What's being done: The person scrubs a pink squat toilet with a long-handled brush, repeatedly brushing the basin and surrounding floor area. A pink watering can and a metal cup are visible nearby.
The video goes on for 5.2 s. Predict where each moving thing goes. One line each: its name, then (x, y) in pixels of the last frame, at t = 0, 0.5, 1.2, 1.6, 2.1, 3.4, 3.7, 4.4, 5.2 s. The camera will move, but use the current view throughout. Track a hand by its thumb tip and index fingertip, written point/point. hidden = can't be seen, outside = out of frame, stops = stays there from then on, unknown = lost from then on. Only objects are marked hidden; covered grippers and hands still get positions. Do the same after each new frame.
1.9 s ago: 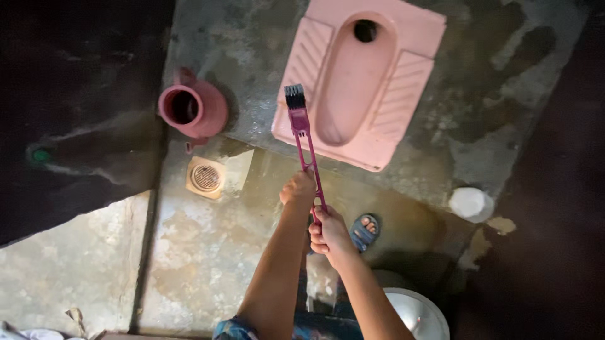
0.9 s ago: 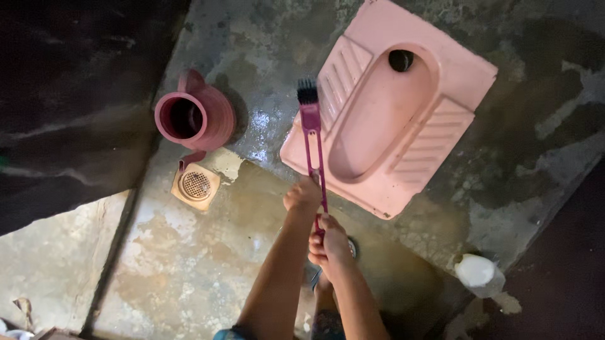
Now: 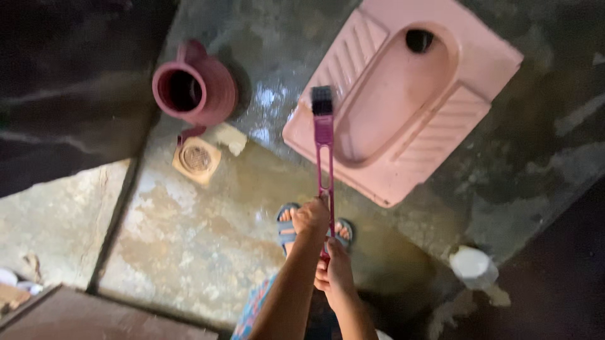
pink long-handled toilet brush: (325, 168) (331, 104) (342, 123) (347, 101) (349, 124) (376, 89) (361, 124) (331, 159) (325, 148)
left hand: (325, 192)/(320, 206) (329, 132)/(325, 145) (341, 153)/(335, 160) (345, 125)/(341, 136) (348, 145)/(339, 159) (372, 123)/(370, 131) (359, 145)/(350, 156) (330, 180)/(322, 193) (329, 172)/(321, 173)
right hand: (333, 237)/(322, 248) (340, 181)/(333, 193) (348, 199)/(341, 209) (358, 172)/(353, 184) (350, 191)/(343, 195) (386, 172)/(377, 171) (361, 192)/(352, 204) (332, 230)/(322, 241) (334, 211)/(328, 227)

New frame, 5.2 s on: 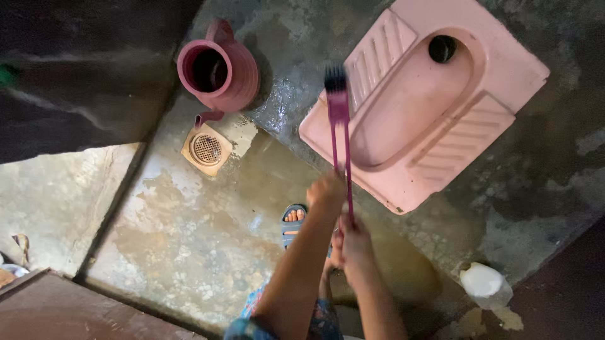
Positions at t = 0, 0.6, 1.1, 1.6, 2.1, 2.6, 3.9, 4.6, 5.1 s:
pink long-handled toilet brush: (341, 146) (351, 138) (357, 159) (356, 159) (342, 161) (339, 152) (349, 156) (360, 170) (357, 169)
left hand: (342, 172)/(332, 173) (351, 159)/(347, 169) (360, 189)/(352, 196) (353, 183)/(348, 194) (344, 179)/(339, 190) (343, 171)/(339, 182) (355, 176)/(361, 198) (373, 196)/(375, 203) (369, 194)/(366, 204)
right hand: (347, 212)/(340, 227) (353, 204)/(349, 216) (362, 233)/(356, 244) (352, 228)/(348, 231) (347, 217)/(343, 220) (352, 224)/(348, 213) (376, 231)/(378, 217) (384, 246)/(389, 231) (379, 241)/(381, 230)

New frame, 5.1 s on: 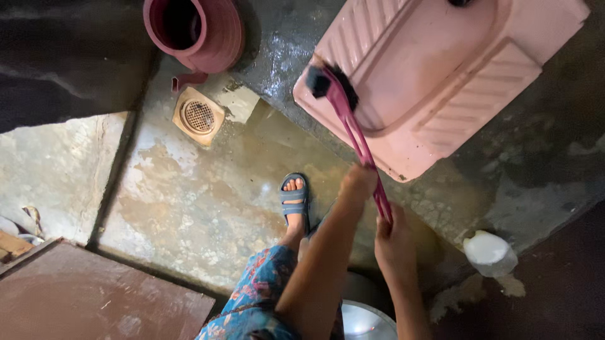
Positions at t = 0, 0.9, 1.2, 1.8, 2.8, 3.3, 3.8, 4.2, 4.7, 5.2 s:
pink long-handled toilet brush: (358, 140) (349, 122) (355, 138) (367, 121) (422, 51) outside outside outside outside outside
left hand: (371, 167)/(368, 178) (363, 157)/(362, 167) (365, 167)/(355, 170) (366, 138)/(361, 155) (430, 37)/(431, 51) outside outside outside/(532, 22) outside/(496, 36) outside/(431, 9)
right hand: (380, 214)/(383, 203) (369, 200)/(374, 192) (372, 213)/(377, 203) (372, 202)/(371, 202) (425, 207)/(436, 206) (569, 262)/(586, 273) (541, 242)/(554, 242) (528, 243)/(543, 242) (494, 245)/(502, 236) (435, 223)/(441, 220)

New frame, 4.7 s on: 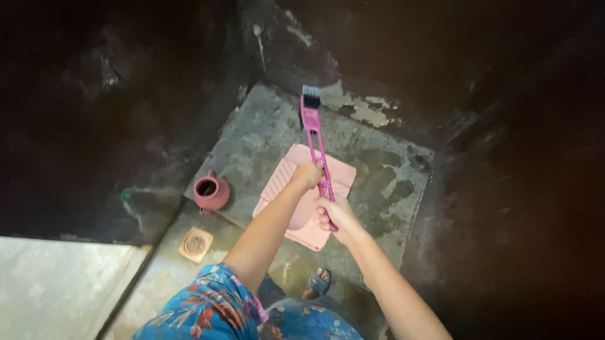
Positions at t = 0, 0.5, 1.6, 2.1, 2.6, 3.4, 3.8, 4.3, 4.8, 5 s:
pink long-handled toilet brush: (319, 156) (297, 154) (307, 155) (301, 168) (308, 186) (321, 206) (318, 210) (317, 185) (311, 192) (305, 205)
left hand: (322, 162)/(321, 175) (300, 164)/(301, 169) (312, 170)/(306, 179) (304, 180)/(301, 190) (310, 199)/(307, 210) (322, 215)/(311, 220) (321, 226)/(311, 230) (320, 199)/(311, 203) (311, 210)/(303, 215) (305, 223)/(298, 231)
right hand: (316, 203)/(318, 202) (300, 201)/(302, 201) (298, 198)/(303, 199) (296, 211)/(301, 211) (300, 233)/(307, 232) (314, 239)/(320, 239) (311, 237)/(318, 237) (311, 206)/(316, 206) (303, 215)/(306, 224) (297, 230)/(300, 238)

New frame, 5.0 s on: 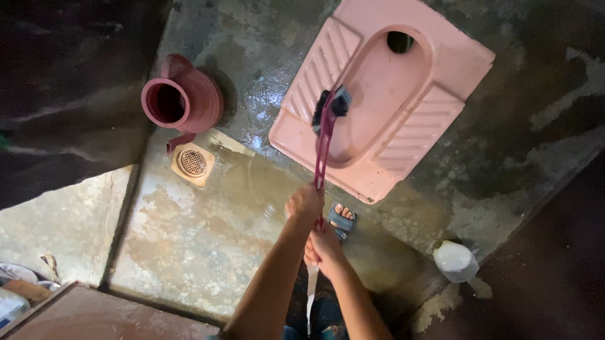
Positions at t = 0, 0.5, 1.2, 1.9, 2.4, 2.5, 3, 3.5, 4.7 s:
pink long-handled toilet brush: (322, 156) (336, 133) (349, 105) (349, 109) (325, 167) (338, 141) (316, 187) (328, 135) (329, 146)
left hand: (323, 184)/(315, 189) (336, 155)/(327, 161) (348, 134)/(341, 135) (346, 131)/(340, 132) (322, 191)/(317, 196) (336, 169)/(326, 166) (314, 212)/(307, 211) (324, 165)/(317, 167) (327, 177)/(322, 181)
right hand: (307, 215)/(311, 228) (319, 187)/(322, 204) (332, 170)/(335, 179) (331, 169)/(333, 179) (307, 222)/(305, 230) (317, 199)/(316, 208) (303, 230)/(299, 239) (310, 204)/(307, 212) (314, 208)/(318, 215)

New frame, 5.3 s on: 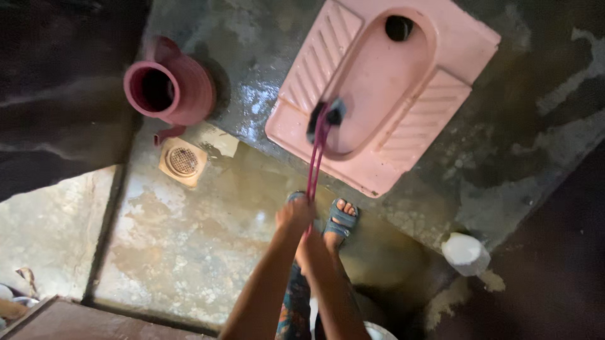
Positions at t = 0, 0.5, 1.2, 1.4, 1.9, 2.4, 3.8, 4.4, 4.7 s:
pink long-handled toilet brush: (315, 168) (303, 163) (293, 170) (282, 151) (299, 165) (314, 134) (317, 130) (333, 120) (322, 156)
left hand: (314, 199)/(305, 205) (301, 192)/(293, 195) (289, 198)/(282, 203) (286, 188)/(280, 195) (292, 202)/(288, 207) (307, 162)/(304, 160) (310, 161)/(303, 164) (329, 142)/(320, 148) (317, 187)/(312, 196)
right hand: (297, 232)/(301, 221) (298, 195)/(297, 194) (267, 216)/(261, 229) (273, 213)/(268, 227) (268, 225)/(266, 239) (289, 184)/(286, 200) (287, 181)/(288, 198) (304, 173)/(308, 190) (295, 203)/(301, 220)

